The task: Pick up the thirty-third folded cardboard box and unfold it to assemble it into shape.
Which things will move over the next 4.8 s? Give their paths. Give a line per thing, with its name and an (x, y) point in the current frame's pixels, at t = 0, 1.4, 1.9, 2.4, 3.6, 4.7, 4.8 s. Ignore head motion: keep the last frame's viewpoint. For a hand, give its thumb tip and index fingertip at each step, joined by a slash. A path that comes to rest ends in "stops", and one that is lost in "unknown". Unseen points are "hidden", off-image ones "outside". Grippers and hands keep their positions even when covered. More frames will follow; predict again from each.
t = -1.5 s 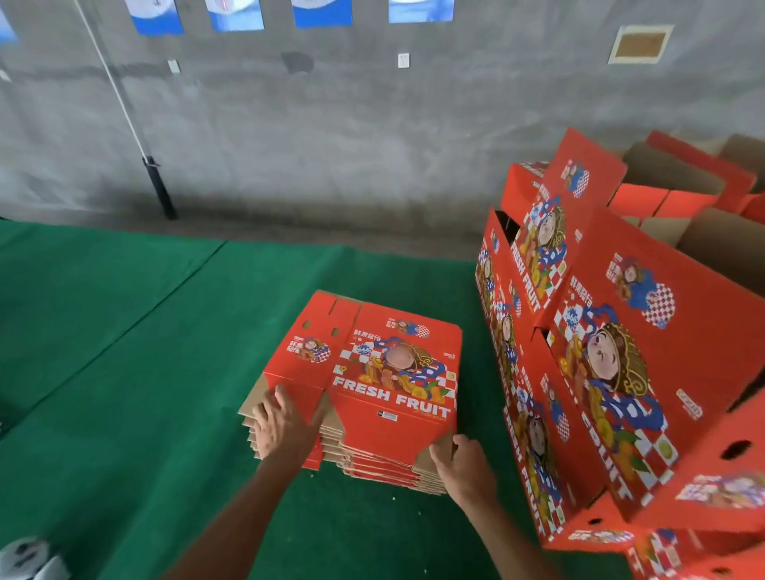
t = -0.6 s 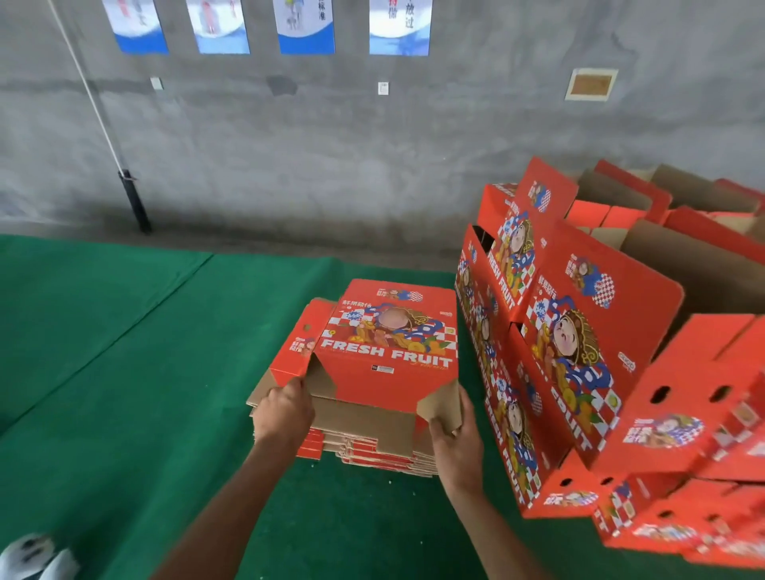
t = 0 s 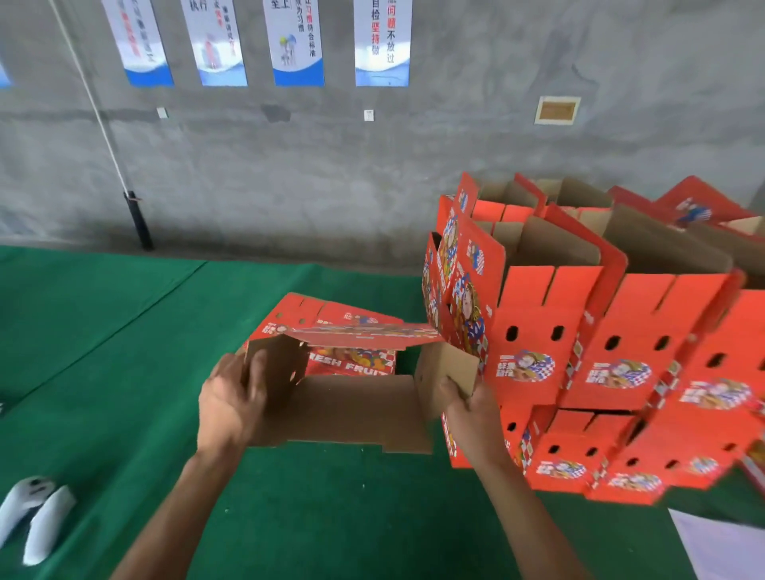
red fresh fruit cardboard box: (356, 383) (497, 532) (488, 524) (494, 531) (494, 547) stops
left hand: (257, 358)/(248, 382) (380, 453)/(403, 466) (414, 461)/(414, 441) (422, 462)/(435, 418) (450, 421)/(450, 433) (471, 457)/(446, 422) (466, 459)/(440, 425)
right hand: (444, 380)/(442, 364) (611, 479)/(609, 485) (597, 467)/(585, 459) (559, 475)/(569, 418) (563, 474)/(547, 457) (601, 464)/(574, 489) (602, 477)/(565, 509)

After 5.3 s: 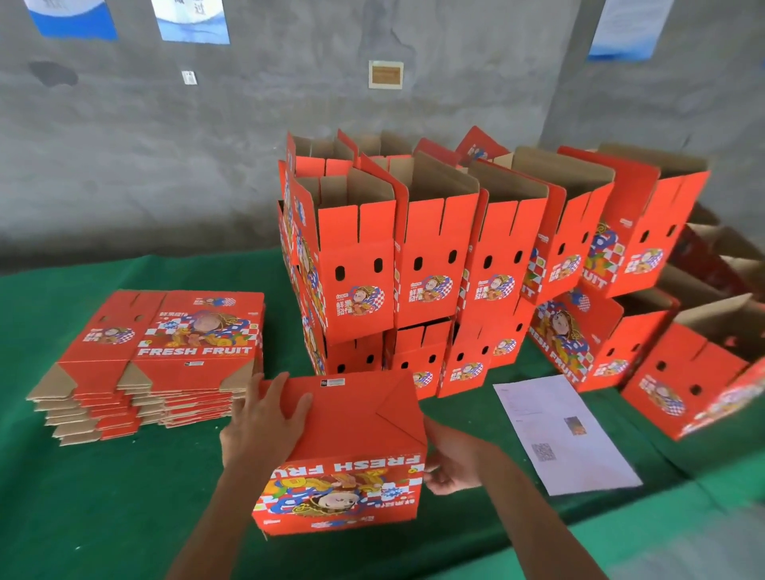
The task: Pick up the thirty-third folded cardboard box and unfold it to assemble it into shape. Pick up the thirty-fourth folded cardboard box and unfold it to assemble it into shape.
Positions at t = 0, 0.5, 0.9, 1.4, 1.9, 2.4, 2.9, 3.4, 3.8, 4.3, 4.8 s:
red fresh fruit cardboard box: (347, 452) (382, 426) (518, 419) (583, 428) (560, 390) (563, 370) (597, 373) (607, 376) (595, 383) stops
left hand: (310, 393)/(285, 372) (326, 373)/(313, 378) (452, 383)/(460, 401) (546, 399)/(537, 402) (501, 364)/(513, 371) (519, 376)/(522, 368) (589, 377)/(560, 369) (594, 383)/(571, 377) (416, 409)/(405, 400) (195, 390)/(185, 384) (131, 361)/(88, 356)
right hand: (410, 412)/(409, 459) (441, 384)/(442, 394) (487, 430)/(495, 390) (505, 485)/(505, 435) (470, 468)/(479, 435) (534, 461)/(547, 443) (592, 456)/(584, 436) (581, 463)/(579, 429) (451, 424)/(453, 406) (254, 379)/(273, 361) (238, 376)/(249, 376)

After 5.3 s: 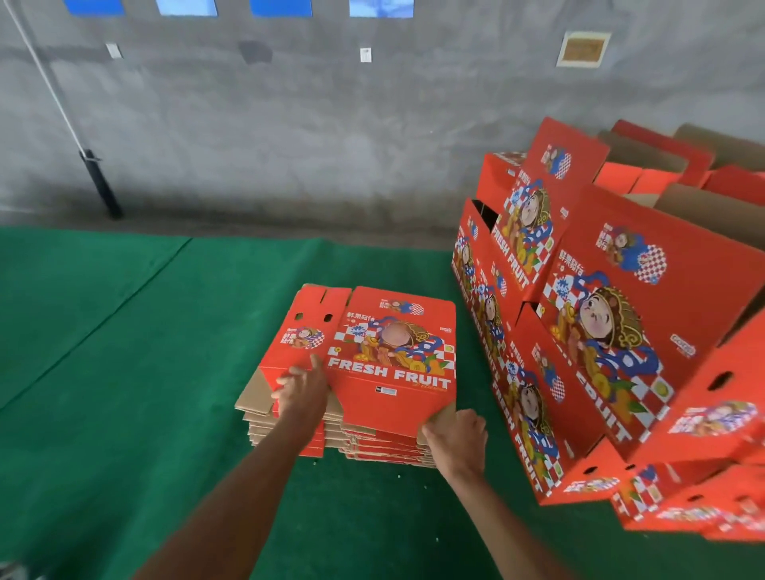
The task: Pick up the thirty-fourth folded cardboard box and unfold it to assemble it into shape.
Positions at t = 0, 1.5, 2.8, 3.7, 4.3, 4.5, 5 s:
red fresh fruit cardboard box: (365, 359) outside outside outside outside outside outside
left hand: (316, 383)/(302, 350) (487, 546)/(472, 545) outside outside/(625, 500) outside (647, 568)/(683, 564) outside/(640, 492)
right hand: (419, 425)/(449, 423) outside outside outside outside outside outside

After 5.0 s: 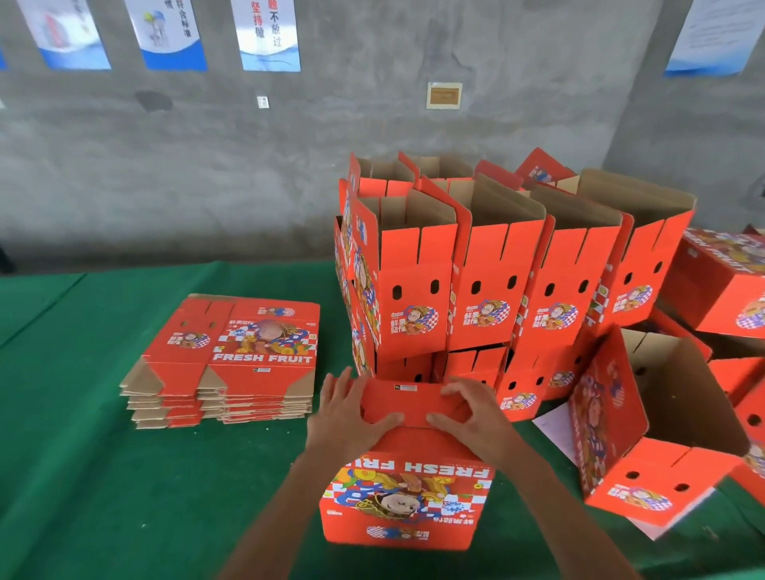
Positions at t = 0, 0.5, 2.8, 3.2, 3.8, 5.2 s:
red fresh fruit cardboard box: (406, 464) (406, 465) hidden hidden outside outside
left hand: (402, 410)/(366, 369) (385, 407)/(361, 375) unknown

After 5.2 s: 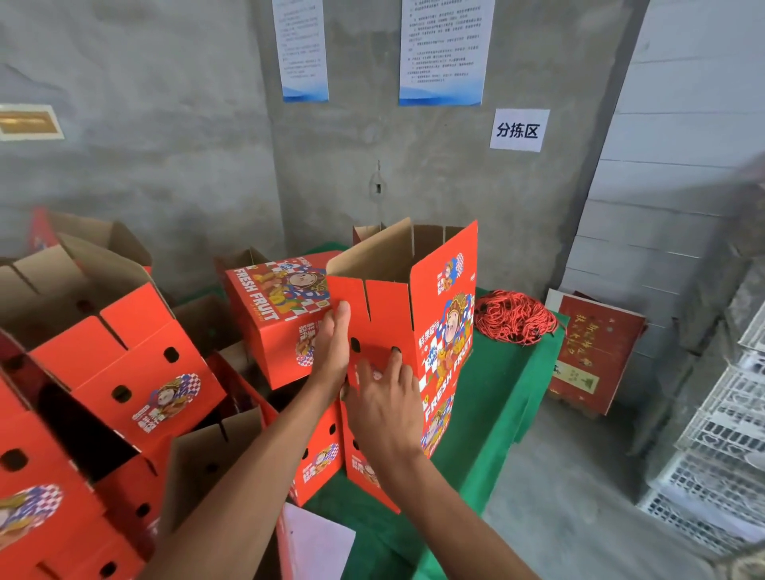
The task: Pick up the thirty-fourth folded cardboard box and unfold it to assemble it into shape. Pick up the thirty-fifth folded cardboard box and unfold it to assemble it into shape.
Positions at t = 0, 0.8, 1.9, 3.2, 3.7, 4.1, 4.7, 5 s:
red fresh fruit cardboard box: (406, 317) (378, 394) hidden hidden hidden hidden hidden hidden
left hand: (343, 300)/(356, 303) (269, 396)/(269, 374) unknown
right hand: (358, 387)/(368, 368) (433, 395)/(482, 366) unknown

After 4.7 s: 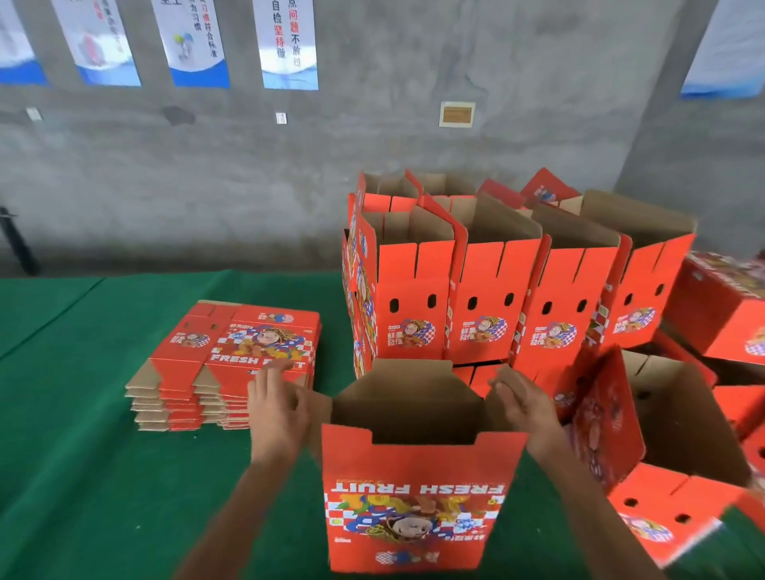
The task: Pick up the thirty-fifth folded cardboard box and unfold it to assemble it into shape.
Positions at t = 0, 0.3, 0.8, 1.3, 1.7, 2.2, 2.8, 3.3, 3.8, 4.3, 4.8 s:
red fresh fruit cardboard box: (415, 466) (414, 469) (409, 476) (425, 475) (427, 471) (427, 486) (424, 481) (421, 479) (421, 484) (518, 445) outside
left hand: (295, 392)/(297, 372) (306, 427)/(334, 429) (340, 449)/(337, 422) (369, 436)/(362, 395) (351, 430)/(320, 374) (365, 422)/(374, 431) (400, 433)/(373, 388) (379, 404)/(363, 396) (380, 410)/(364, 399) (414, 387)/(425, 410) (671, 311)/(649, 286)
right hand: (500, 388)/(498, 390) (502, 380)/(499, 375) (491, 379)/(485, 386) (481, 395)/(469, 378) (463, 425)/(465, 372) (473, 408)/(458, 405) (441, 431)/(451, 392) (499, 418)/(482, 464) (488, 442)/(483, 487) (515, 443)/(513, 398) (712, 490)/(711, 399)

